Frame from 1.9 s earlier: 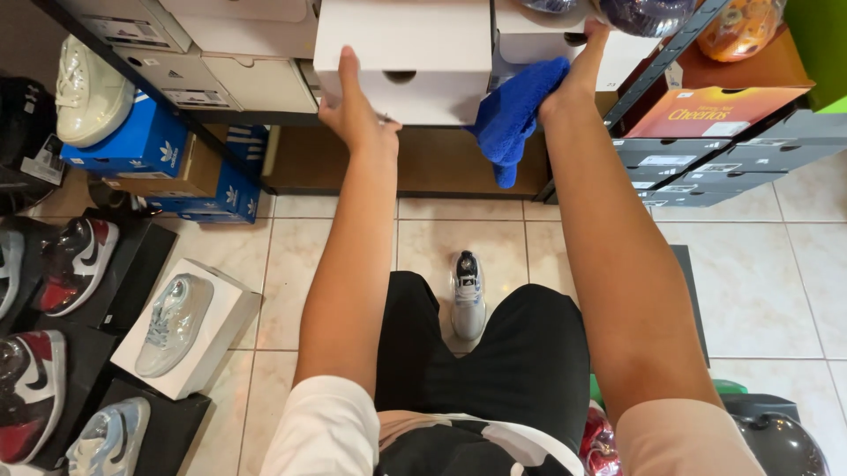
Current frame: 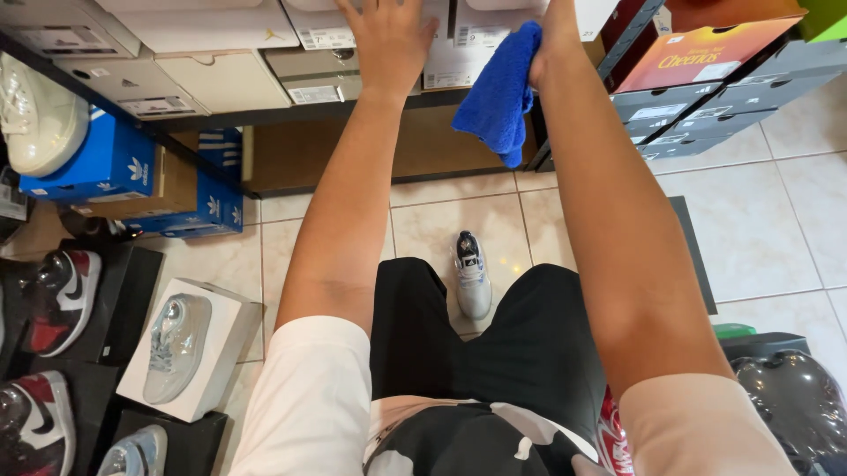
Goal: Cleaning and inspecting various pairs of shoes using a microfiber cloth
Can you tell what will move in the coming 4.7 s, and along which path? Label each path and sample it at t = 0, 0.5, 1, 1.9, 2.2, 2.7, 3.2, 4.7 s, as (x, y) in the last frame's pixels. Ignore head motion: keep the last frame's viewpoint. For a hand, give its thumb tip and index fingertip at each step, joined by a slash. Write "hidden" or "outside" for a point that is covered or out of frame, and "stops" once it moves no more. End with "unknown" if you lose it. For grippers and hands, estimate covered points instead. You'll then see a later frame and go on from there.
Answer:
white Jordan shoebox with gold logo: (351, 19) (354, 3) outside hidden hidden hidden hidden hidden
blue microfiber cloth: (503, 95) (502, 106) (506, 120) (628, 253) (619, 246) (600, 230) (592, 225) hidden
white and light blue Adidas sneaker: (471, 276) (471, 276) (471, 276) (471, 276) (471, 276) (481, 291) (508, 264) hidden
left hand: (432, 16)/outside (452, 17)/outside (470, 40)/outside (497, 212)/(488, 206) (492, 268)/(446, 251) (489, 277)/(459, 259) (522, 251)/(492, 228) unknown
right hand: (572, 0)/(541, 46) outside/(531, 24) outside/(559, 47) (684, 235)/(657, 229) (670, 235)/(646, 229) (614, 221)/(630, 218) (594, 229)/(624, 226) unknown

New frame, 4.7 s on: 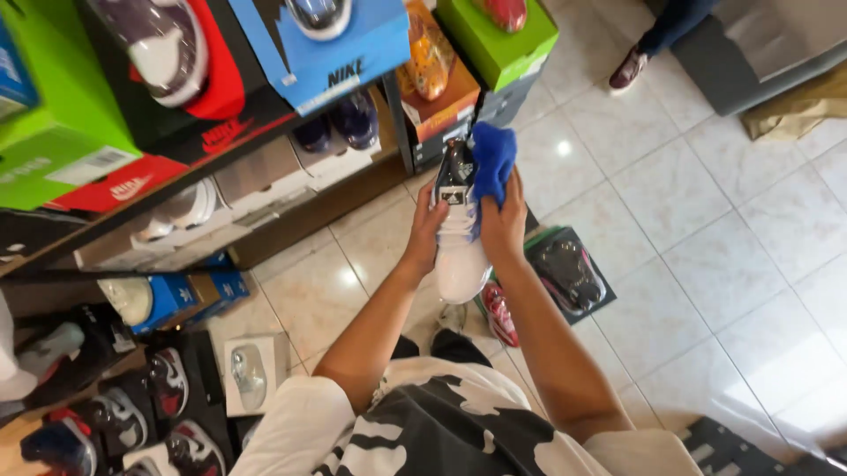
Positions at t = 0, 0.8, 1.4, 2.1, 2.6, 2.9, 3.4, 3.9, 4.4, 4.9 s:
blue microfiber cloth: (492, 161) (544, 143) (498, 164) (464, 183) (486, 140) (514, 69) (553, 75) (528, 142) (457, 178) (484, 144)
white and light blue Adidas sneaker: (459, 222) (468, 192) (467, 154) (487, 116) (502, 94) (505, 176) (493, 166) (475, 171) (457, 140) (466, 199)
left hand: (448, 204)/(444, 179) (457, 169)/(470, 144) (435, 111)/(467, 100) (453, 118)/(467, 111) (471, 148)/(484, 124) (479, 158)/(492, 135) (454, 145)/(492, 150) (445, 144)/(473, 146) (435, 140)/(452, 136) (462, 164)/(465, 140)
right hand: (485, 196)/(502, 160) (521, 179)/(545, 147) (475, 194)/(504, 164) (453, 209)/(459, 178) (471, 164)/(474, 125) (520, 101)/(530, 67) (557, 100)/(548, 106) (513, 169)/(517, 152) (444, 215)/(461, 176) (456, 155)/(447, 113)

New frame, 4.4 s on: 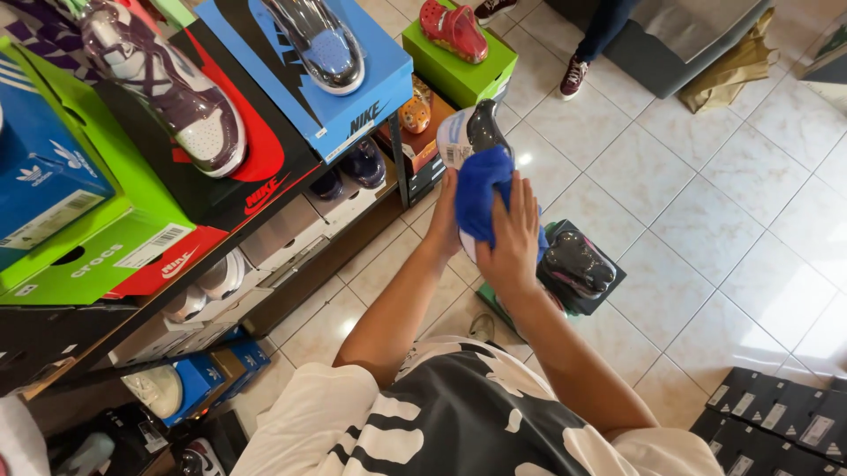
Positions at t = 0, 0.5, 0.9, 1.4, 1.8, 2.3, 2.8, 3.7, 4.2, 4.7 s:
blue microfiber cloth: (486, 192) (498, 156) (487, 147) (549, 138) (509, 226) (458, 216) (348, 244) (273, 220) (262, 223) (260, 226)
white and light blue Adidas sneaker: (470, 159) (490, 209) (488, 166) (494, 190) (475, 181) (429, 246) (323, 277) (240, 236) (235, 243) (236, 248)
left hand: (454, 164)/(460, 157) (481, 178)/(474, 157) (479, 173)/(478, 154) (468, 170)/(484, 155) (455, 177)/(454, 167) (400, 244)/(390, 227) (349, 279)/(303, 280) (253, 233)/(220, 243) (251, 240)/(217, 249) (249, 252)/(216, 256)
right hand: (480, 228)/(491, 189) (474, 172)/(457, 137) (459, 160)/(442, 139) (542, 167)/(550, 144) (506, 255)/(515, 223) (458, 230)/(456, 227) (345, 257)/(345, 238) (264, 219)/(261, 206) (256, 229)/(252, 212) (258, 235)/(252, 212)

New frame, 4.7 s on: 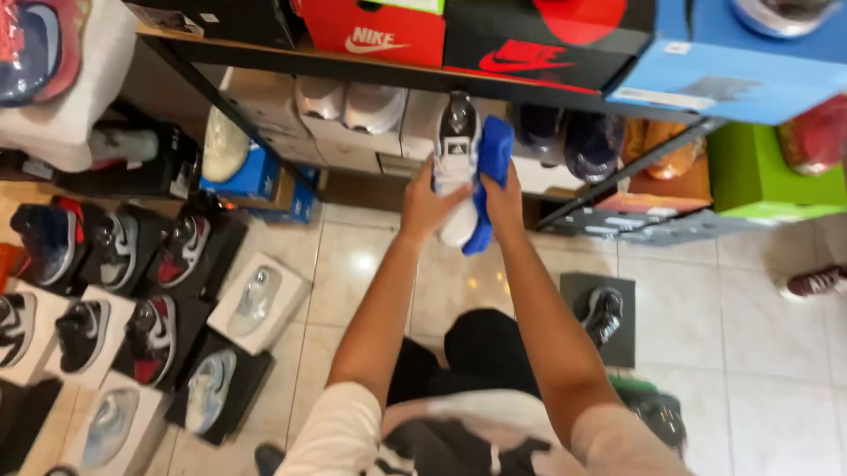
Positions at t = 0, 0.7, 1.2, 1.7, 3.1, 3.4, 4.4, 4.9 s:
blue microfiber cloth: (492, 172) (475, 165) (471, 155) (466, 144) (450, 165) (458, 160) (479, 254) (504, 280)
white and light blue Adidas sneaker: (458, 167) (444, 167) (438, 153) (438, 155) (451, 90) (450, 104) (468, 119) (468, 119)
left hand: (475, 188)/(438, 154) (455, 192)/(423, 155) (448, 174)/(421, 139) (444, 170)/(431, 152) (453, 97)/(437, 79) (451, 133)/(445, 115) (465, 263)/(466, 239) (509, 291)/(502, 269)
right hand: (483, 177)/(500, 153) (469, 165)/(480, 141) (462, 148)/(468, 133) (456, 144)/(460, 126) (443, 174)/(461, 154) (449, 163)/(467, 146) (500, 250)/(485, 239) (516, 277)/(515, 264)

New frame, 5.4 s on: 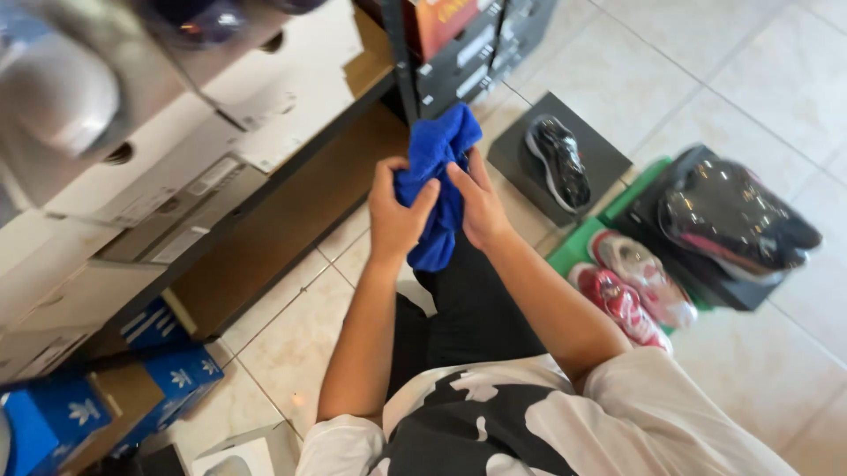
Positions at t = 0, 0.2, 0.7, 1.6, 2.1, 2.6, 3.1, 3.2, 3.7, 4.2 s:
blue microfiber cloth: (434, 178) (480, 184) (573, 204) (583, 160) (545, 133) (564, 109) (572, 135) (571, 134) (529, 122) (569, 138)
left hand: (438, 186)/(410, 165) (469, 193)/(454, 165) (559, 193)/(563, 169) (551, 134)/(558, 100) (518, 99)/(516, 86) (409, 137)/(409, 12) (537, 199)/(530, 104) (515, 159)/(527, 115) (417, 144)/(454, 113) (467, 93)/(475, 72)
right hand: (441, 163)/(457, 136) (490, 181)/(509, 146) (564, 207)/(583, 187) (579, 166)/(606, 149) (594, 130)/(603, 95) (656, 78)/(661, 80) (592, 88)/(602, 88) (598, 87)/(601, 81) (633, 80)/(622, 64) (727, 154)/(724, 110)

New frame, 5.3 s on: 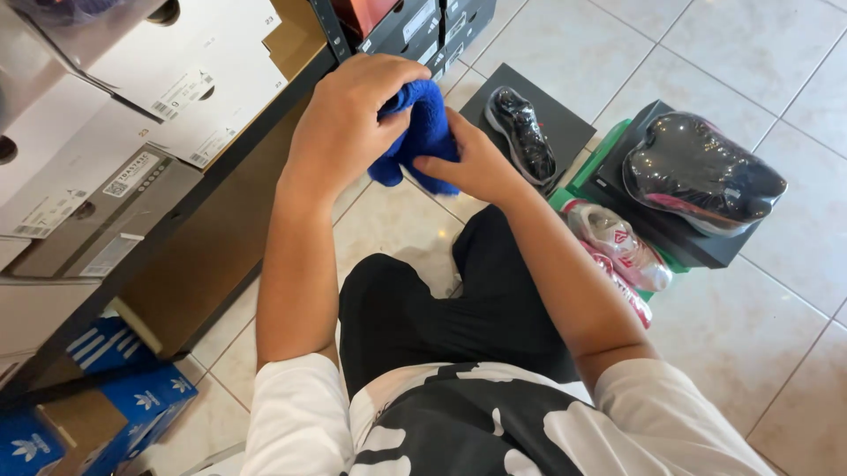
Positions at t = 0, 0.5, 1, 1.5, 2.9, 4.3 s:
blue microfiber cloth: (421, 135) (453, 124) (476, 94) (581, 81) (470, 65) (422, 69)
black shrink-wrapped sneaker: (521, 135) (521, 135) (521, 135) (521, 135) (452, 109) (375, 125)
left hand: (408, 109)/(424, 73) (439, 97)/(475, 83) (460, 126)/(482, 111) (530, 105)/(543, 75) (458, 138)/(444, 95) (325, 110)/(351, 93)
right hand: (424, 166)/(424, 112) (456, 110)/(445, 97) (507, 94)/(497, 85) (605, 78)/(619, 80) (456, 99)/(451, 60) (401, 119)/(403, 79)

